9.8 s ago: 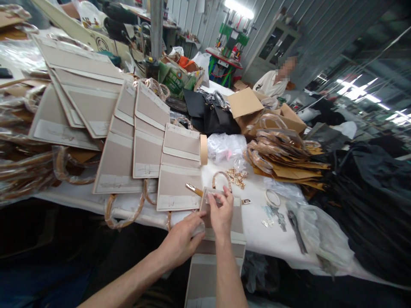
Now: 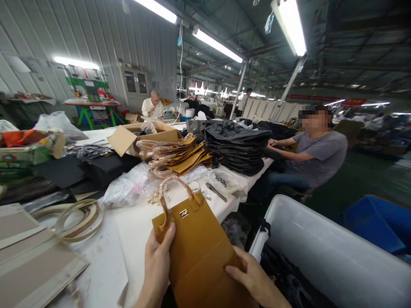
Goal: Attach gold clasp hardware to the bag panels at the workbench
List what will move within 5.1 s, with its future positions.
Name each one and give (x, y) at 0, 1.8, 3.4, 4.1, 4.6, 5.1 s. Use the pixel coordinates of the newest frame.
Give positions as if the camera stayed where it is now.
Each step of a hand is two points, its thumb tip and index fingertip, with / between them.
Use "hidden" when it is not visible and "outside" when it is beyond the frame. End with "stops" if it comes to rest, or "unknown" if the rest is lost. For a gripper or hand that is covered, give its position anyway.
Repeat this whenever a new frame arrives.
mustard bag panel with beige lining and handles: (200, 261) (180, 246) (180, 261) (182, 275) (174, 274) (172, 277)
small gold clasp piece: hidden hidden (175, 195) (177, 209) (161, 222) (139, 235)
left hand: (174, 223)/(171, 216) (151, 229)/(149, 225) (146, 235)/(146, 228) (146, 231)/(145, 228) (135, 231)/(139, 226) (124, 236)/(133, 226)
right hand: (228, 268)/(219, 247) (159, 259)/(158, 240) (174, 193)/(176, 197) (182, 213)/(176, 212) (163, 225)/(159, 218) (141, 238)/(139, 233)

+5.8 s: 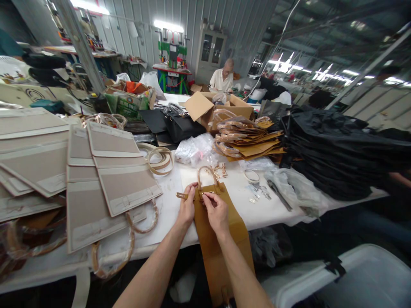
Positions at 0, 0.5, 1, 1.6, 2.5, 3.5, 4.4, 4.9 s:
mustard bag panel with beige lining and handles: (223, 244) (224, 241) (225, 244) (226, 244) (222, 231) (225, 244) (221, 239) (224, 245)
small gold clasp piece: hidden hidden hidden hidden hidden hidden (220, 173) (243, 184)
left hand: (193, 188)/(197, 185) (194, 188)/(198, 185) (194, 188)/(198, 185) (197, 189)/(200, 186) (200, 187)/(198, 183) (201, 189)/(200, 185) (217, 187)/(218, 189) (246, 186)/(239, 193)
right hand: (204, 195)/(203, 194) (201, 196)/(201, 197) (201, 198)/(198, 198) (198, 198)/(196, 198) (227, 179)/(229, 169) (231, 200)/(231, 194) (233, 199)/(229, 196) (229, 199)/(225, 195)

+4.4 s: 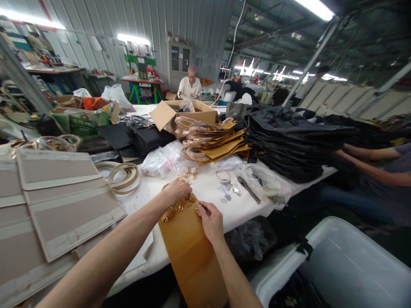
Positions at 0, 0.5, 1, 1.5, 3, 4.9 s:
mustard bag panel with beige lining and handles: (191, 252) (193, 258) (194, 257) (194, 256) (191, 252) (281, 270)
small gold clasp piece: (188, 181) (209, 189) (190, 188) (191, 198) (190, 195) hidden
left hand: (186, 196)/(187, 198) (211, 190)/(207, 198) (190, 189)/(192, 188) (191, 196)/(182, 198) (188, 192)/(188, 196) (285, 178)/(281, 185)
right hand: (200, 206)/(198, 203) (196, 207)/(194, 204) (196, 198)/(195, 197) (197, 199)/(196, 198) (193, 199)/(189, 197) (331, 246)/(292, 230)

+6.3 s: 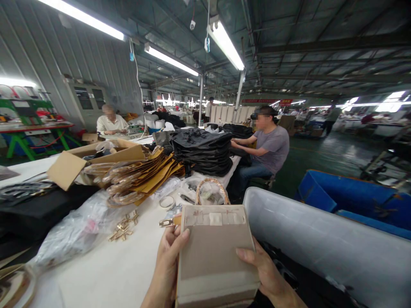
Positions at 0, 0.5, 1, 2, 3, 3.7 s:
mustard bag panel with beige lining and handles: (215, 257) (223, 279) outside outside (174, 306) outside
left hand: (189, 229)/(185, 217) (180, 263)/(180, 257) outside/(118, 307) (156, 264)/(154, 252) (158, 253)/(156, 253) (159, 251)/(156, 255)
right hand: (241, 249)/(230, 224) (243, 250)/(237, 211) (181, 253)/(177, 230) (161, 254)/(163, 235) (158, 246)/(157, 243) (160, 247)/(161, 244)

